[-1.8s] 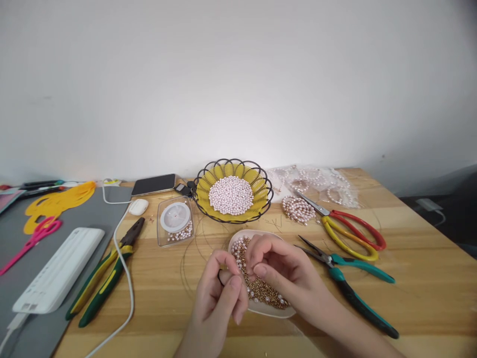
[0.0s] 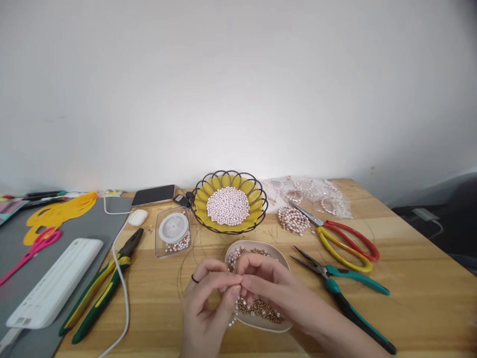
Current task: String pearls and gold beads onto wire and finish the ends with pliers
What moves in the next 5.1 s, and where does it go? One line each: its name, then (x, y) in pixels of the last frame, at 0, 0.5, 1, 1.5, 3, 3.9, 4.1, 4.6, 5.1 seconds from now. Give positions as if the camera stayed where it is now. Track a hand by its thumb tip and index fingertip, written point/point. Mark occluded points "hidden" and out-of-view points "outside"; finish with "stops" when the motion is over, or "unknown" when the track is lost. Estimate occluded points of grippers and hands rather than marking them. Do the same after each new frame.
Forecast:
pearl and gold bead strand on wire: (235, 309) (239, 322) (240, 306) (243, 306) (266, 282) (264, 286) (266, 285) (273, 284) (274, 281)
left hand: (233, 283)/(243, 282) (223, 285)/(232, 290) (221, 275)/(226, 285) (226, 274)/(227, 290) (244, 271)/(250, 275) (259, 268)/(256, 268) (246, 262)/(250, 260) (259, 268)/(257, 263) (268, 280)/(265, 273)
right hand: (237, 284)/(241, 285) (237, 290)/(234, 293) (235, 290)/(237, 288) (238, 284)/(241, 298) (275, 252)/(284, 265) (283, 256)/(287, 273) (282, 256)/(287, 272) (285, 259)/(291, 278) (282, 275)/(289, 292)

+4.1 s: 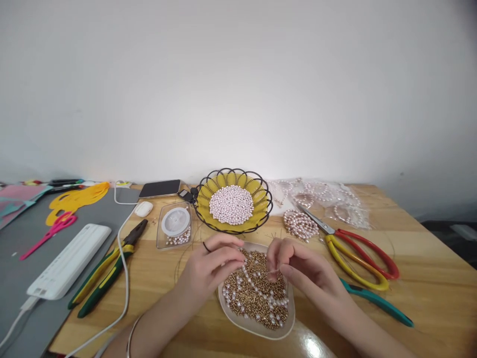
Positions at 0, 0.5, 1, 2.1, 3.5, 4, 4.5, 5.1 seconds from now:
pearl and gold bead strand on wire: (259, 289) (267, 290) stops
left hand: (242, 263)/(246, 262) (254, 271)/(253, 265) (262, 285)/(259, 277) (262, 288)/(261, 280) (264, 290)/(262, 282) (262, 288)/(261, 280) stops
right hand: (279, 262)/(284, 279) (282, 266)/(287, 286) (277, 282)/(283, 300) (272, 282)/(279, 300) (273, 288)/(283, 307) (273, 285)/(282, 304) (273, 286)/(283, 305) (274, 288)/(284, 307)

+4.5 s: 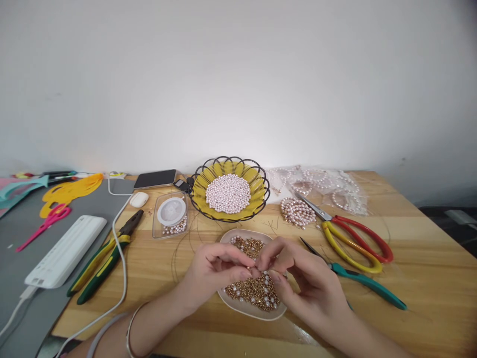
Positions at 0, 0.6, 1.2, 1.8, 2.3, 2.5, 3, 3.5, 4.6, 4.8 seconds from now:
pearl and gold bead strand on wire: (265, 275) (264, 274) (259, 273) (256, 264) (256, 263) (257, 266) (256, 268) (256, 269) (269, 276) (270, 276)
left hand: (257, 275)/(257, 265) (255, 274)/(254, 264) (253, 272)/(246, 260) (247, 265)/(239, 261) (248, 264)/(238, 262) (249, 266)/(239, 262) (253, 275)/(248, 269) (253, 272)/(248, 270) (259, 281)/(255, 277) (260, 284)/(256, 277)
right hand: (266, 272)/(276, 290) (267, 274)/(277, 292) (260, 269)/(265, 286) (259, 262)/(261, 267) (263, 262)/(260, 271) (264, 262)/(263, 273) (263, 266)/(265, 280) (256, 267)/(258, 278) (256, 269)/(261, 285) (256, 270)/(260, 286)

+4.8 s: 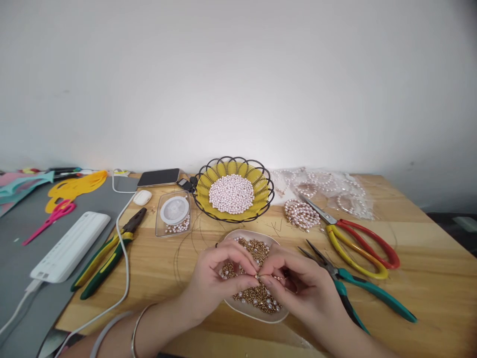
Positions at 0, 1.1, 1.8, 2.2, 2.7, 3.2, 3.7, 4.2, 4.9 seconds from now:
pearl and gold bead strand on wire: (274, 278) (272, 279) (270, 274) (267, 277) (270, 280) (267, 274) (262, 273) (263, 277) (257, 272)
left hand: (264, 286)/(260, 279) (265, 286)/(256, 283) (259, 276)/(253, 277) (263, 280)/(255, 279) (262, 280)/(260, 280) (259, 277)/(260, 277) (253, 268)/(257, 274) (255, 273)/(257, 280) (253, 268)/(252, 274)
right hand: (260, 272)/(263, 288) (257, 271)/(263, 289) (261, 268)/(261, 277) (260, 273)/(263, 288) (261, 274)/(266, 290) (263, 268)/(263, 281) (259, 272)/(258, 278) (260, 275)/(262, 284) (260, 272)/(265, 282)

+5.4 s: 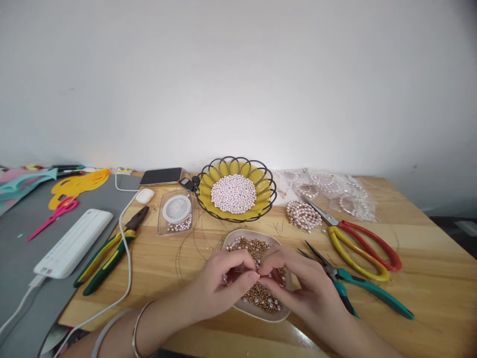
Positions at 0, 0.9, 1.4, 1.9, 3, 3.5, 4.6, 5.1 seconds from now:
pearl and gold bead strand on wire: (258, 276) (258, 289) (258, 284) (261, 278) (254, 268) stops
left hand: (260, 277)/(251, 288) (260, 289)/(245, 295) (261, 282)/(243, 290) (256, 272)/(244, 284) (246, 263)/(241, 278) (250, 265)/(251, 277) (255, 264)/(256, 274) (249, 264)/(252, 277)
right hand: (257, 274)/(260, 283) (259, 285)/(263, 292) (265, 283)/(265, 288) (253, 278)/(258, 283) (258, 265)/(264, 270) (254, 272)/(260, 279) (260, 269)/(257, 272) (258, 268)/(253, 269)

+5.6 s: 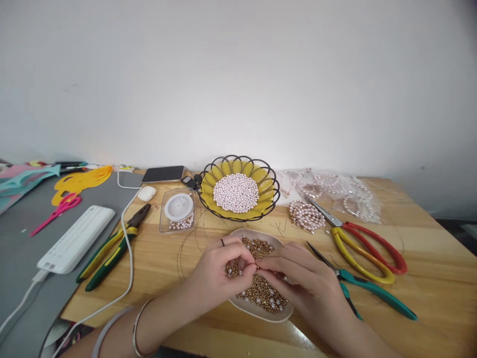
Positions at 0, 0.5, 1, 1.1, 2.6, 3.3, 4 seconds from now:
pearl and gold bead strand on wire: (256, 271) (257, 273) (257, 278) (257, 278) (280, 299) (273, 301) (278, 292)
left hand: (251, 263)/(253, 275) (248, 267)/(253, 276) (249, 267)/(255, 279) (247, 265)/(254, 277) (233, 246)/(238, 258) (238, 252)/(244, 263) (246, 256)/(252, 247)
right hand: (260, 265)/(256, 270) (259, 267)/(261, 278) (268, 275)/(267, 282) (270, 275)/(269, 282) (266, 273)/(272, 273) (264, 281)/(258, 277) (267, 272)/(261, 286)

